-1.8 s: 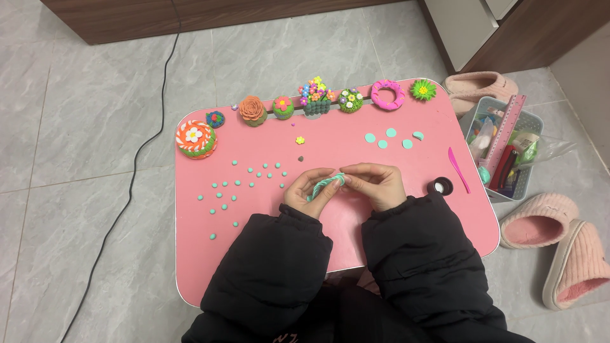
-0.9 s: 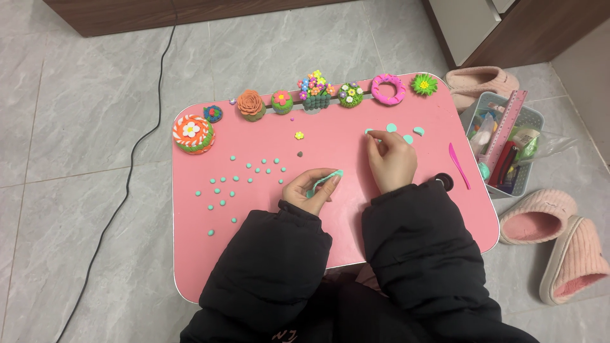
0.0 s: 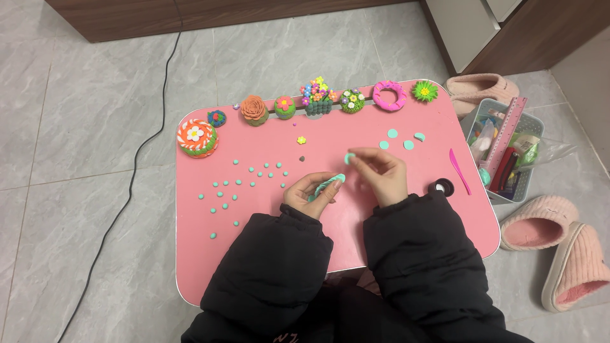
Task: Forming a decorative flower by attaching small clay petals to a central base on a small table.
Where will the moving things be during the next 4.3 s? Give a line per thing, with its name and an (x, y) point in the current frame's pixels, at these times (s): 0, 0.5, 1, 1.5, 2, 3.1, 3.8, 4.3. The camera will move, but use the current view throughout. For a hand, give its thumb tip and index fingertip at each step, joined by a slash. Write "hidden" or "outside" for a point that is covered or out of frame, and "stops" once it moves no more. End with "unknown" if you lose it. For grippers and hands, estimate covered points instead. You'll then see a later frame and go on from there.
mint clay disc: (350, 158) (338, 173) (337, 173) (337, 175) hidden hidden hidden hidden
mint clay disc: (384, 145) (384, 145) (384, 145) (384, 145) (381, 145) (339, 176) hidden hidden
right hand: (350, 160)/(353, 153) (342, 177)/(344, 169) (344, 178)/(344, 171) (353, 168)/(348, 167) (385, 146)/(388, 144) (348, 178)/(349, 170) (349, 179)/(346, 167) (395, 134)/(395, 130)

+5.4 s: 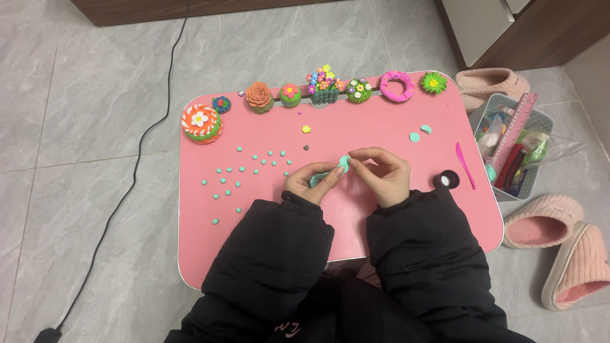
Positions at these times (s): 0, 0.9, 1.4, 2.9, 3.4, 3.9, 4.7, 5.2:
mint clay petal strip (rose): (326, 174) (329, 174) (341, 171) stops
mint clay disc: (415, 137) (413, 136) (413, 136) (344, 167) hidden hidden hidden hidden
folded mint clay disc: (426, 129) (426, 129) (426, 129) (426, 129) (425, 128) (424, 128) (364, 148) (354, 158)
right hand: (348, 162)/(352, 151) (410, 139)/(410, 136) (417, 139)/(421, 137) (350, 170)/(354, 153) (426, 126)/(425, 122) (427, 129)/(430, 129) (369, 151)/(370, 146) (360, 159)/(356, 151)

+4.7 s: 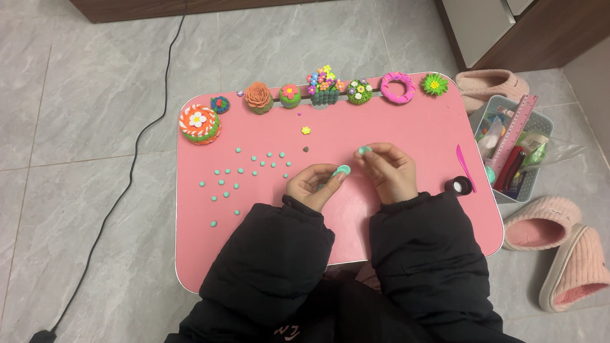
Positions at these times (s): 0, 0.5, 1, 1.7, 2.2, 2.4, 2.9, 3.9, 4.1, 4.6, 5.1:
mint clay petal strip (rose): (338, 172) (337, 173) (339, 172) (338, 169) (334, 174) (334, 175) (334, 176) (355, 171) (354, 165) stops
folded mint clay disc: (364, 150) (355, 160) (361, 158) (348, 162) (345, 168) (346, 169) hidden hidden hidden hidden hidden
left hand: (345, 177)/(338, 169) (344, 177)/(337, 171) (345, 178)/(338, 170) (340, 174)/(336, 168) (346, 174)/(337, 163) (347, 174)/(340, 165) (346, 178)/(338, 168) (353, 192)/(341, 165) (337, 174)/(330, 156) (339, 173)/(335, 163) (340, 172)/(334, 166)
right hand: (369, 152)/(370, 147) (360, 160)/(356, 152) (357, 162)/(359, 151) (353, 162)/(355, 156) (352, 167)/(352, 159) (353, 165)/(353, 158) (347, 174)/(350, 159) (386, 152)/(389, 143) (391, 151)/(390, 141) (352, 171)/(356, 163) (356, 170)/(361, 160)

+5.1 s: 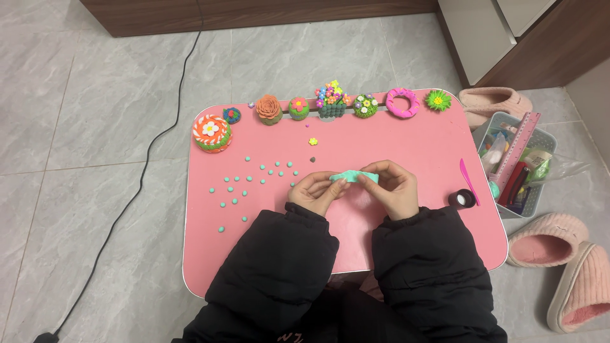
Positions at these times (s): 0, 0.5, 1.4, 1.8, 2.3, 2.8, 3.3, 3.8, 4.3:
left hand: (342, 182)/(336, 175) (343, 182)/(336, 176) (338, 181)/(333, 172) (341, 183)/(332, 171) (341, 185)/(333, 174) (343, 186)/(328, 174) (341, 185)/(331, 169) (348, 189)/(331, 172) (344, 187)/(329, 165)

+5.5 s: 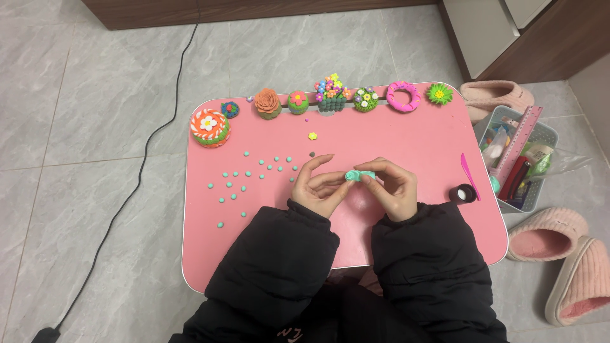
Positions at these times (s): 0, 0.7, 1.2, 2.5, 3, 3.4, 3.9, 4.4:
left hand: (353, 185)/(331, 157) (356, 188)/(334, 158) (352, 184)/(333, 160) (352, 182)/(335, 161) (353, 179)/(349, 163) (350, 181)/(343, 169) (353, 181)/(347, 171) (353, 181)/(339, 165)

